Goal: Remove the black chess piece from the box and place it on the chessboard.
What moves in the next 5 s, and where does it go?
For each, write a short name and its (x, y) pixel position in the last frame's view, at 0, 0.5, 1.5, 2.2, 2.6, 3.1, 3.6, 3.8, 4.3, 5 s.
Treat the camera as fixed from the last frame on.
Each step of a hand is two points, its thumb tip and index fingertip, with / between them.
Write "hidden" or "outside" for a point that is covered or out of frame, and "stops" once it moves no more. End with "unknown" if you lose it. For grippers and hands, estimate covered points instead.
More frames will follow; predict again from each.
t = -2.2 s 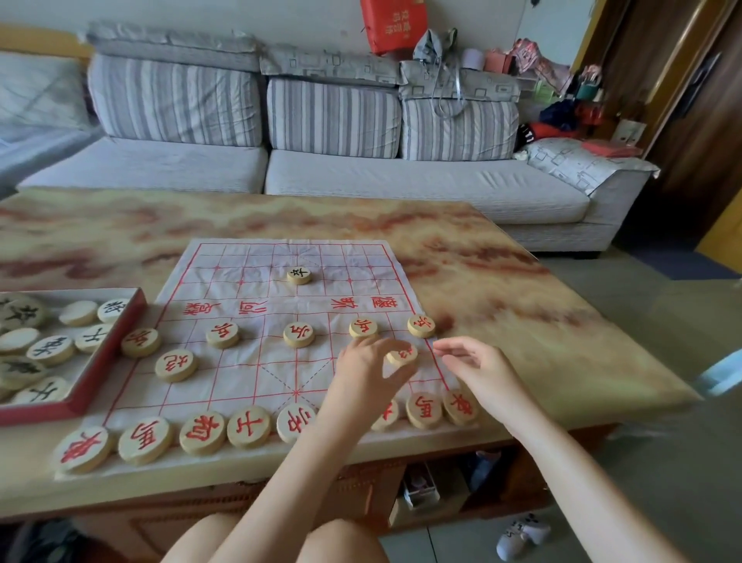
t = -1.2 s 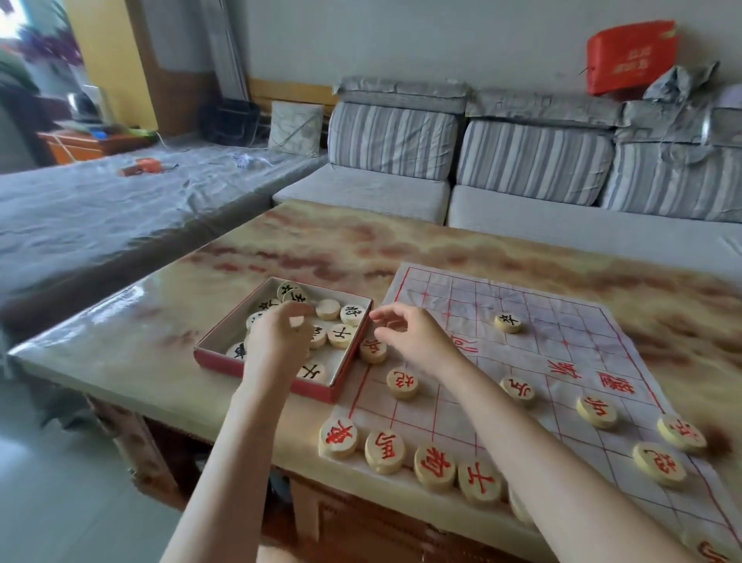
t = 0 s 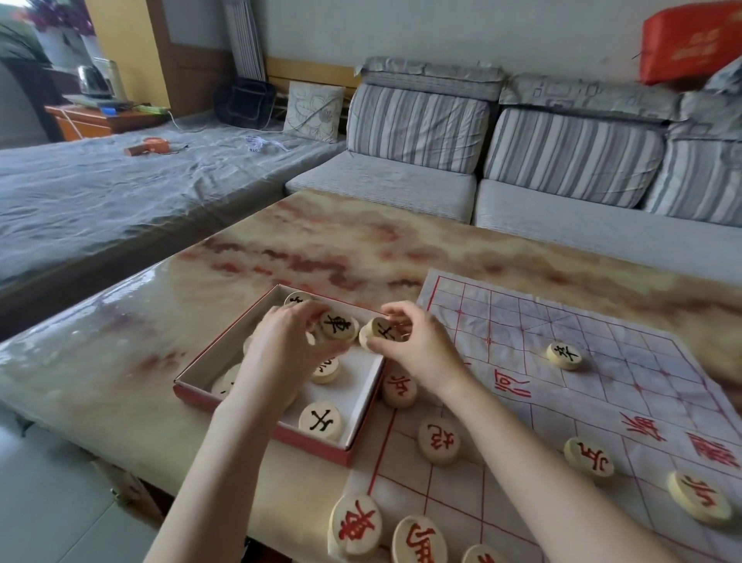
black chariot chess piece: (336, 326) (455, 295) (449, 283) (438, 272) stops
black advisor chess piece: (379, 333) (496, 306) (520, 291) stops
black cannon chess piece: (347, 328) (347, 328) (347, 328) (347, 328) (347, 328) (347, 328) (343, 316) (341, 322) (345, 323) (462, 293)
black general chess piece: (374, 336) (374, 336) (374, 336) (374, 336) (374, 336) (374, 336) (370, 341) (370, 342) (372, 334) (561, 302)
left hand: (350, 345)/(332, 308) (470, 304)/(451, 294) (461, 288)/(446, 271) (447, 277)/(428, 260) (410, 277)/(415, 266) (340, 332)/(345, 307) (359, 314)/(356, 302) (339, 310)/(349, 304) (352, 337)/(364, 302) (474, 313)/(472, 286)
right hand: (365, 339)/(377, 306) (479, 310)/(491, 293) (501, 295)/(510, 279) (488, 291)/(484, 279) (441, 297)/(434, 281) (370, 326)/(367, 309) (367, 329)/(373, 309) (361, 332)/(370, 309) (362, 330)/(372, 298) (549, 310)/(562, 288)

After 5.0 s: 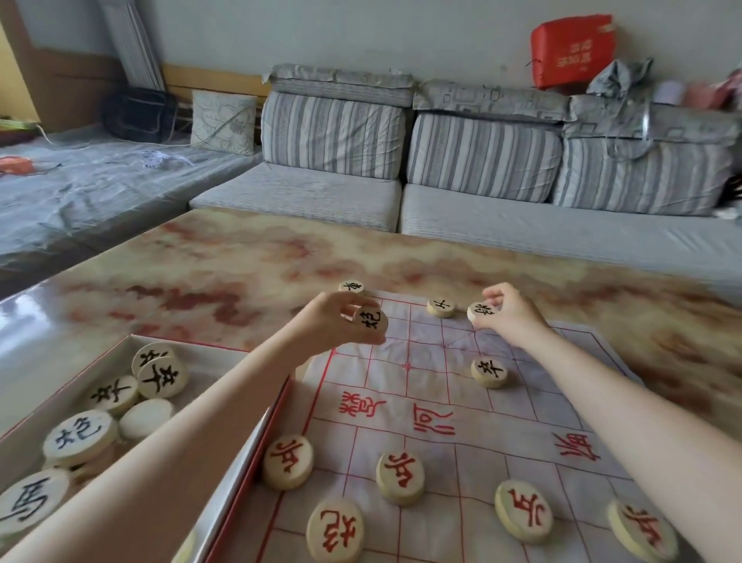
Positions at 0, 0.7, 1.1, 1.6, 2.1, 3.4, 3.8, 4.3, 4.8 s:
black cannon chess piece: (369, 319) (368, 319) (376, 330) stops
black soldier chess piece: (161, 377) (161, 377) (161, 377) (168, 378) (175, 379) (345, 333) (326, 339) (333, 351) (333, 351)
black elephant chess piece: (181, 445) (181, 445) (181, 445) (181, 445) (182, 446) (415, 299) stops
left hand: (385, 341)/(381, 308) (381, 331)/(372, 306) (393, 336)/(374, 307) (245, 312)/(249, 301) (180, 386)/(188, 357) (356, 349)/(356, 319) (337, 352)/(335, 321) (339, 343)/(333, 313) (151, 369)/(159, 344)
right hand: (470, 323)/(482, 295) (465, 321)/(475, 292) (451, 308)/(452, 283) (318, 347)/(304, 328) (171, 476)/(179, 412) (406, 304)/(416, 283) (404, 299)/(408, 280) (387, 311)/(380, 288) (182, 414)/(173, 381)

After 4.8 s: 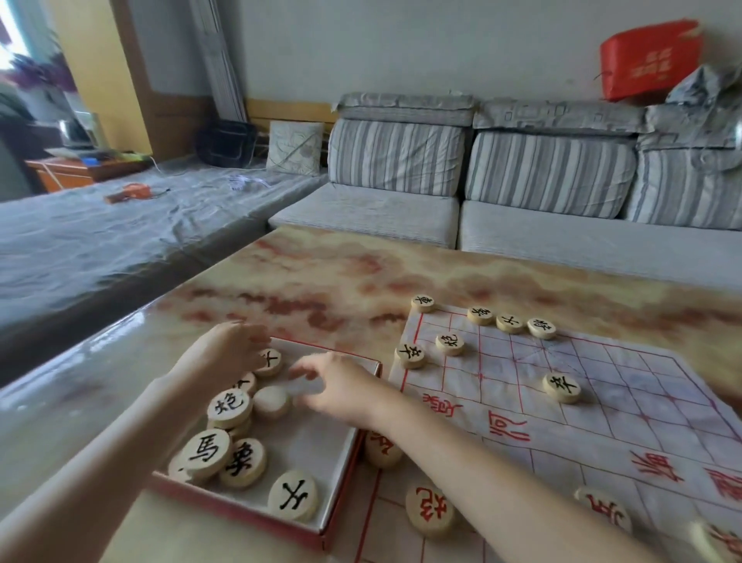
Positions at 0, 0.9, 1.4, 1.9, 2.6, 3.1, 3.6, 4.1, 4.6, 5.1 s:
black soldier chess piece: (268, 361) (266, 363) (348, 334) (473, 362) (486, 369) stops
black soldier chess piece: (271, 402) (297, 407) (403, 349) (573, 378) (651, 407) stops
black horse chess piece: (206, 452) (206, 452) (206, 452) (206, 452) (206, 452) (206, 452) (206, 452) (202, 450) (268, 406) (487, 376)
black advisor chess piece: (293, 496) (293, 496) (293, 496) (293, 496) (293, 496) (293, 496) (293, 496) (291, 488) (320, 430) (553, 349)
left hand: (265, 359)/(268, 340) (282, 371)/(277, 343) (360, 350)/(357, 317) (487, 373)/(480, 344) (508, 362)/(505, 341) (462, 358)/(464, 342) (294, 384)/(303, 359) (223, 473)/(227, 421) (283, 428)/(284, 381) (504, 398)/(495, 346)
right hand: (296, 396)/(285, 369) (289, 382)/(290, 376) (382, 357)/(388, 322) (553, 381)/(558, 353) (627, 414)/(634, 381) (570, 389)/(571, 352) (357, 418)/(351, 378) (296, 497)/(278, 453) (314, 451)/(310, 387) (541, 368)/(544, 328)

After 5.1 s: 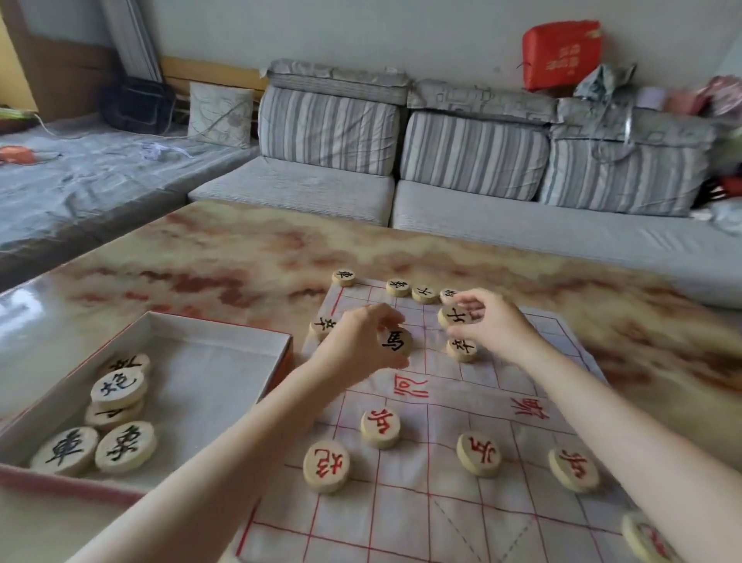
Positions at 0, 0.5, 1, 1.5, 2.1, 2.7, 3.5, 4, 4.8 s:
black horse chess piece: (394, 342) (437, 333) (455, 324) (522, 318) (530, 312) stops
black advisor chess piece: (454, 316) (484, 301) stops
black cannon chess piece: (118, 387) (118, 387) (118, 387) (118, 387) (118, 387) (118, 387) (118, 387) (124, 382) (332, 325)
black elephant chess piece: (125, 446) (125, 446) (125, 446) (125, 446) (125, 446) (125, 446) (125, 446) (137, 441) (375, 344)
left hand: (408, 361)/(403, 315) (447, 349)/(439, 307) (467, 341)/(458, 303) (532, 330)/(525, 300) (539, 319)/(530, 298) (513, 321)/(513, 307) (174, 365)/(191, 342) (151, 405)/(154, 367) (338, 351)/(334, 308)
right hand: (445, 333)/(450, 298) (476, 309)/(486, 289) (498, 309)/(505, 289) (582, 344)/(583, 338) (591, 335)/(584, 334) (589, 335)/(581, 328) (253, 380)/(247, 355) (127, 467)/(138, 406) (362, 361)/(370, 326)

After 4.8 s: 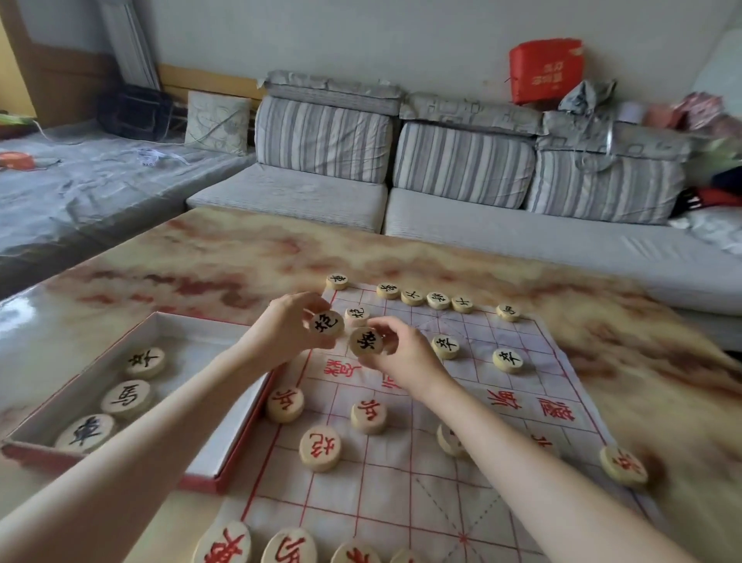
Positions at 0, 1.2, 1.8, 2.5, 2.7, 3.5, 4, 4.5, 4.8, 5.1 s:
black cannon chess piece: (327, 324) (453, 322) (460, 325) (532, 335) (536, 344) stops
black elephant chess piece: (366, 341) (494, 310) stops
black chariot chess piece: (86, 434) hidden hidden hidden hidden hidden hidden (86, 435) (93, 424) (102, 400)
black horse chess piece: (126, 398) (126, 398) (126, 398) (126, 398) (126, 398) (126, 398) (126, 398) (126, 398) (136, 396) (164, 386)
left hand: (333, 348)/(329, 308) (459, 338)/(455, 309) (466, 340)/(462, 310) (536, 346)/(531, 323) (542, 357)/(535, 335) (485, 329)/(486, 316) (275, 353)/(281, 332) (126, 433)/(118, 411) (118, 412)/(116, 404) (145, 407)/(129, 372)
right hand: (355, 356)/(362, 325) (486, 317)/(492, 298) (517, 316)/(520, 306) (582, 346)/(576, 344) (584, 349)/(575, 347) (561, 342)/(563, 332) (359, 356)/(356, 335) (162, 412)/(148, 370) (137, 410)/(139, 370) (156, 401)/(168, 361)

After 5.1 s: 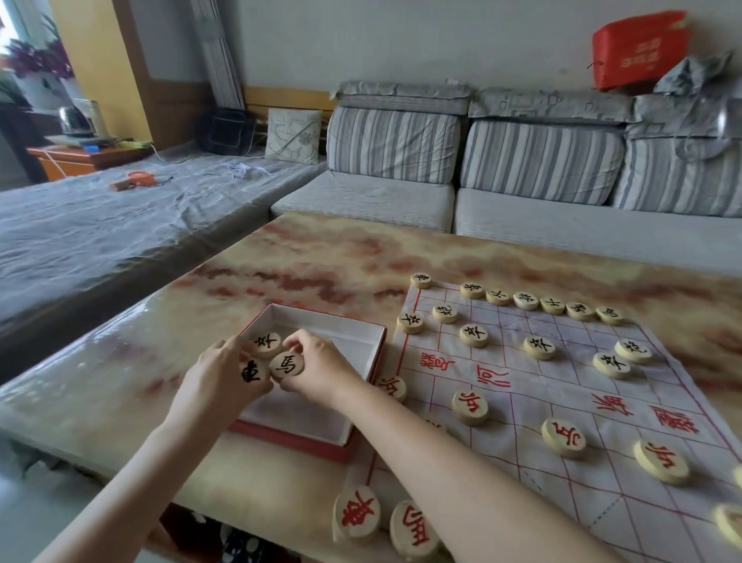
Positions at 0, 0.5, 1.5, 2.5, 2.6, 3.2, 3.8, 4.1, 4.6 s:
black chariot chess piece: (252, 371) (400, 333) (429, 298) (641, 313) (651, 318) (642, 322) stops
black horse chess piece: (286, 366) (431, 331) (448, 285) stops
black soldier chess piece: (267, 342) (267, 342) (267, 342) (267, 342) (267, 342) (267, 342) (267, 342) (272, 341) (294, 343)
left hand: (270, 383)/(257, 352) (412, 342)/(397, 313) (435, 313)/(428, 288) (564, 343)/(561, 317) (559, 342)/(560, 319) (536, 334)/(536, 314) (411, 320)/(414, 297) (288, 351)/(289, 328) (307, 355)/(297, 309)
right hand: (279, 378)/(285, 345) (423, 347)/(427, 312) (438, 288)/(449, 272) (638, 316)/(645, 309) (646, 317)/(651, 316) (647, 317)/(648, 321) (478, 291)/(475, 289) (383, 317)/(380, 309) (348, 334)/(344, 325)

